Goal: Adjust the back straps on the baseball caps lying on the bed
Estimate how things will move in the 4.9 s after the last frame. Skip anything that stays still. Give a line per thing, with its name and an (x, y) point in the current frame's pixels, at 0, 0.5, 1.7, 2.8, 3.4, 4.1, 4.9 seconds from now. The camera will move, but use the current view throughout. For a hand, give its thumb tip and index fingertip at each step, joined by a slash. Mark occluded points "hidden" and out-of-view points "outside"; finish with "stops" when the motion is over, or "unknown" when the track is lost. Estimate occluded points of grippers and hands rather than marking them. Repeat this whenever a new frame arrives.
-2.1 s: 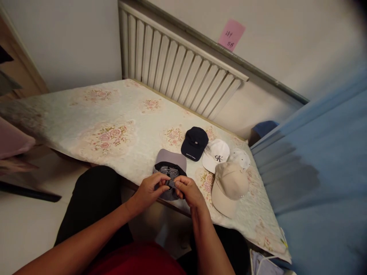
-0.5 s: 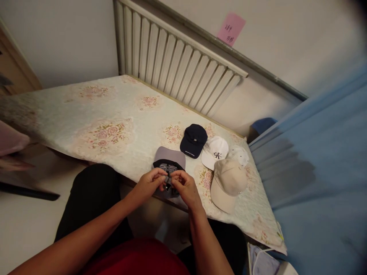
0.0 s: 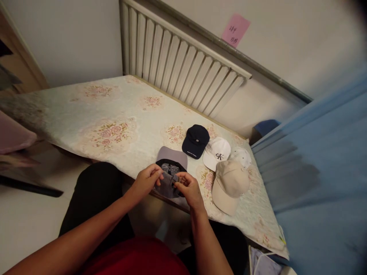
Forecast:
left hand: (163, 171)/(163, 176) (171, 178)/(168, 181) (163, 181)/(158, 184) (169, 182)/(165, 185) (162, 182)/(161, 185) (164, 177)/(161, 180) (166, 184)/(168, 182)
right hand: (175, 183)/(175, 177) (174, 185)/(172, 179) (174, 186)/(171, 179) (175, 188)/(171, 180) (182, 182)/(179, 177) (182, 179)/(179, 176) (175, 183)/(172, 179)

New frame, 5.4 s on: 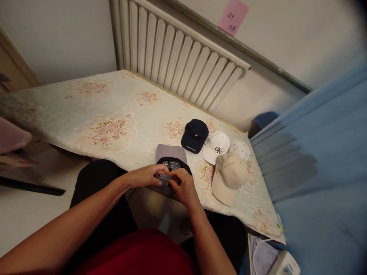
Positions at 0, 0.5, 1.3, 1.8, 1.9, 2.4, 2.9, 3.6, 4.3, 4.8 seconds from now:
left hand: (163, 185)/(170, 178) (165, 180)/(167, 175) (164, 181)/(164, 184) (166, 182)/(166, 183) (166, 182)/(166, 183) (167, 182)/(166, 183) (168, 182)/(167, 182) (168, 186)/(168, 181) (171, 184)/(170, 179) (170, 184)/(170, 180)

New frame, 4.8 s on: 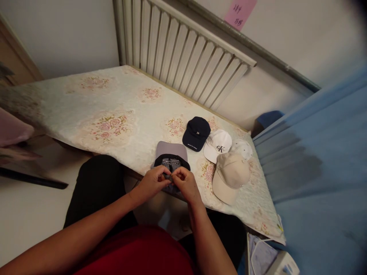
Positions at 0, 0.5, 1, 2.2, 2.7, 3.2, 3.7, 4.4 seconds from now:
left hand: (170, 181)/(170, 177) (170, 180)/(170, 176) (171, 180)/(170, 175) (169, 177)/(166, 176) (167, 175)/(161, 176) (169, 174)/(165, 172) (166, 177)/(165, 173) (165, 179)/(162, 183)
right hand: (173, 177)/(173, 177) (172, 176)/(173, 175) (172, 177)/(173, 175) (168, 180)/(167, 176) (173, 179)/(170, 175) (169, 181)/(166, 175) (173, 178)/(167, 176) (175, 177)/(172, 182)

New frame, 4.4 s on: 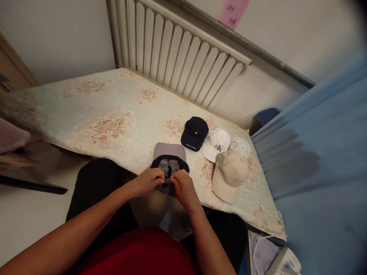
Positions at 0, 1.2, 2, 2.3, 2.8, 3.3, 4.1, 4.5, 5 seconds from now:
gray baseball cap with 'Always' lettering: (170, 167) (177, 171) (168, 173) (166, 176) (180, 176) (205, 159) (202, 162) stops
left hand: (164, 180)/(162, 185) (162, 143)/(167, 147) (157, 153)/(165, 154) (155, 150)/(164, 150) (169, 155)/(173, 152) (198, 144)/(199, 142) (186, 159)/(184, 156) (182, 173)/(184, 165) (181, 176)/(183, 170)
right hand: (174, 178)/(171, 183) (200, 144)/(199, 145) (187, 172)/(185, 170) (185, 187)/(182, 182) (195, 194)/(195, 183) (211, 175)/(213, 169) (210, 181)/(210, 177) (210, 185)/(211, 179) (208, 190)/(207, 183)

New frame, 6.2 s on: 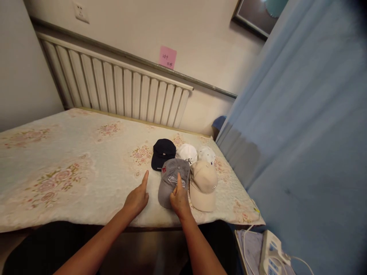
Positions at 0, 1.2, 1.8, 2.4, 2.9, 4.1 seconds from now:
gray baseball cap with 'Always' lettering: (173, 181) (174, 183) (169, 187) (153, 208) (149, 207) (148, 226)
left hand: (145, 193)/(146, 172) (161, 177)/(159, 172) (166, 174)/(168, 170) (164, 195)/(168, 194) (151, 183)/(156, 175) (158, 198)/(161, 201)
right hand: (176, 195)/(179, 174) (189, 193)/(191, 185) (185, 193)/(185, 192) (170, 192)/(168, 190) (172, 192)/(170, 191) (164, 195)/(157, 192)

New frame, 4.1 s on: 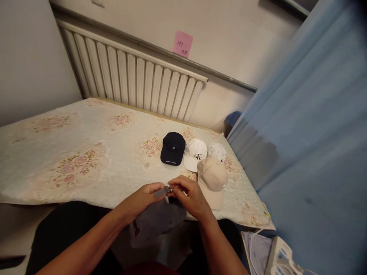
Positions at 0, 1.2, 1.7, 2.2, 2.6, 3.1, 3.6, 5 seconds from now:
gray baseball cap with 'Always' lettering: (157, 218) (153, 225) (152, 226) (155, 225) (150, 229) (148, 224) (128, 210) (124, 159)
left hand: (168, 193)/(171, 196) (165, 197)/(163, 204) (165, 200)/(163, 205) (164, 197)/(161, 204) (164, 200)/(161, 207) (155, 197)/(155, 200) (130, 168)/(131, 168) (113, 157)/(115, 154)
right hand: (174, 190)/(167, 186) (171, 201)/(173, 200) (169, 201)/(164, 200) (176, 194)/(177, 190) (169, 201)/(166, 202) (165, 203)/(160, 204) (152, 221)/(148, 216) (198, 192)/(199, 192)

